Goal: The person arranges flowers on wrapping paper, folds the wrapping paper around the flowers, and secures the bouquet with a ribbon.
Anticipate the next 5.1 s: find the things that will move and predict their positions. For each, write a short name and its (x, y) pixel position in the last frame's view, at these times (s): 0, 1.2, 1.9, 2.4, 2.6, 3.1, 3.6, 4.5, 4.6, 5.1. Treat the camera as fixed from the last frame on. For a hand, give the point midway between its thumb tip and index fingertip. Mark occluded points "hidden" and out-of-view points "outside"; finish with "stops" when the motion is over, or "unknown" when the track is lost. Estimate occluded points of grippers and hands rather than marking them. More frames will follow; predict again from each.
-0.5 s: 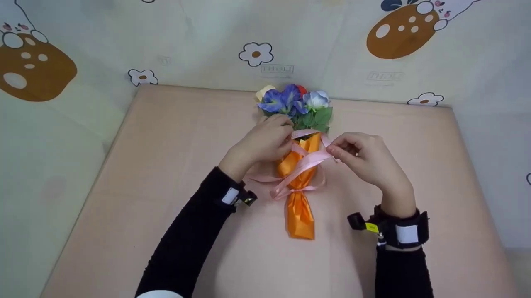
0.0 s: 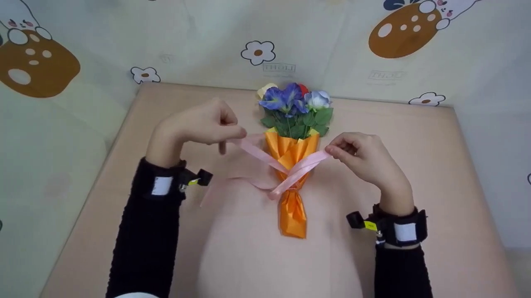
pink satin ribbon: (290, 176) (305, 158) (293, 187) (298, 197) (302, 205) (306, 201) (305, 205) (301, 199) (301, 196) (294, 189)
left hand: (227, 139) (324, 192) (283, 172) (289, 194) (295, 199) (301, 192) (304, 199) (293, 192) (291, 188) (273, 178)
right hand: (324, 153) (322, 147) (315, 167) (307, 185) (306, 191) (307, 188) (304, 189) (307, 186) (309, 184) (320, 171)

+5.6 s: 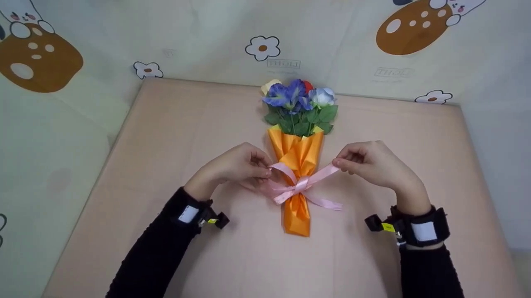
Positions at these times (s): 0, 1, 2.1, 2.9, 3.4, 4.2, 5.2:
left hand: (268, 177) (263, 190) (246, 188) (220, 186) (216, 185) (232, 165) (220, 179)
right hand: (332, 167) (332, 173) (348, 186) (380, 194) (388, 195) (371, 169) (383, 198)

